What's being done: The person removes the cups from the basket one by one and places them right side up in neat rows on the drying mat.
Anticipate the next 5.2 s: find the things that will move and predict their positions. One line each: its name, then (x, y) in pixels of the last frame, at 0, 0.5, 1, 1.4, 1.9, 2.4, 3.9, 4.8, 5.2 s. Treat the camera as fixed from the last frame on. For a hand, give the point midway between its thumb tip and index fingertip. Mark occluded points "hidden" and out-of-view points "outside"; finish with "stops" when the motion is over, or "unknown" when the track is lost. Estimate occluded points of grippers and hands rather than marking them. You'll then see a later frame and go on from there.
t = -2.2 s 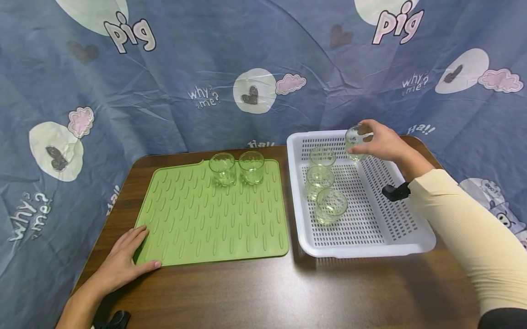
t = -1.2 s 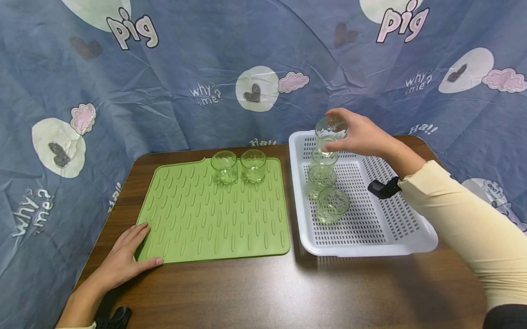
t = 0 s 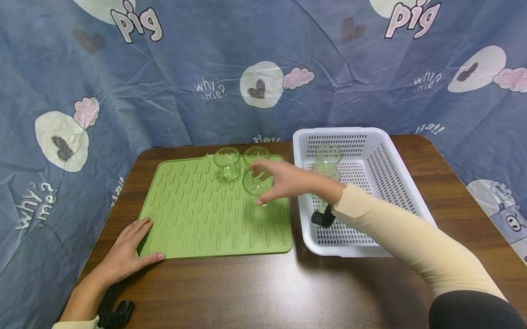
clear green glass cup: (258, 185) (253, 189) (221, 193) (219, 207) stops
right hand: (246, 184) (241, 187) (210, 192) (207, 203) (209, 204) (208, 204) (269, 166) (303, 165) (318, 158)

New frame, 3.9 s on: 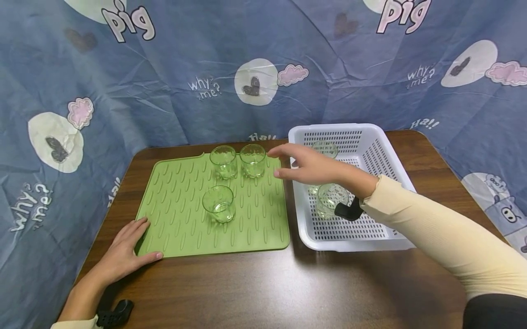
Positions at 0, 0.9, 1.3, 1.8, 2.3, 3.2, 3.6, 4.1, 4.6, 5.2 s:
right hand: (264, 164) (298, 162) (313, 155) (320, 149) (323, 146) (316, 151) (318, 152) (315, 152) (314, 153) (317, 147)

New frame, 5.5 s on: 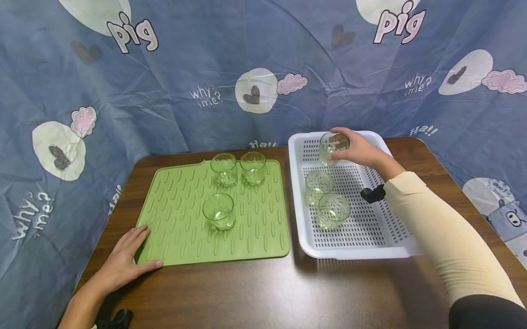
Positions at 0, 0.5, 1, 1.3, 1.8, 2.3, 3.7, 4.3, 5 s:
clear green glass cup: (333, 149) (313, 147) (272, 152) (243, 163) (240, 175) (243, 180) (250, 203) stops
right hand: (320, 143) (300, 141) (257, 150) (230, 160) (227, 173) (230, 176) (240, 198) stops

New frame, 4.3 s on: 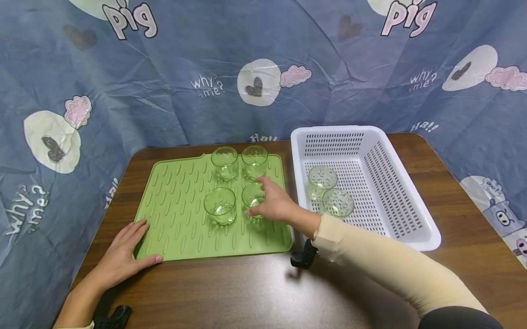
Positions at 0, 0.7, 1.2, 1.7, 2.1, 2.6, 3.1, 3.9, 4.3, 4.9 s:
right hand: (245, 195) (244, 195) (244, 195) (245, 184) (280, 144) (311, 144) (361, 162) (403, 204) (400, 213) (401, 214)

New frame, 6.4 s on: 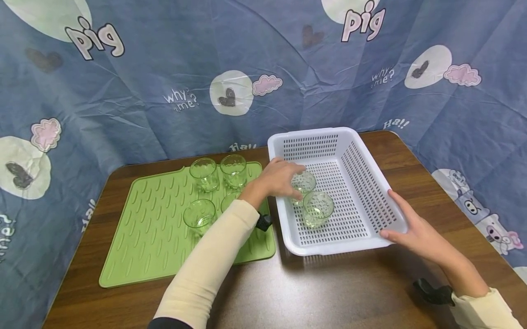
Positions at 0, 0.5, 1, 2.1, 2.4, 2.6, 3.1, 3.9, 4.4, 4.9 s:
clear green glass cup: (302, 186) (302, 170) (301, 161) (215, 166) (176, 167) (157, 165) (151, 171) (157, 181) stops
left hand: (297, 181) (297, 164) (298, 155) (220, 160) (181, 159) (160, 155) (151, 161) (156, 170) (156, 172) (153, 166)

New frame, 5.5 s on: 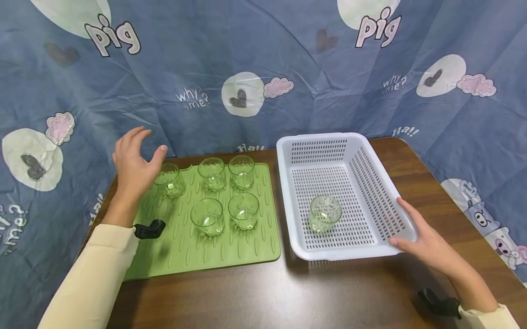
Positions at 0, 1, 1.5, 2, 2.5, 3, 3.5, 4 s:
clear green glass cup: (324, 214) (324, 214) (324, 214) (324, 214) (326, 212) (326, 214) (327, 214) (329, 200)
left hand: (154, 139) (231, 150) (285, 171) (315, 198) (319, 208) (319, 211) (321, 210) (322, 198)

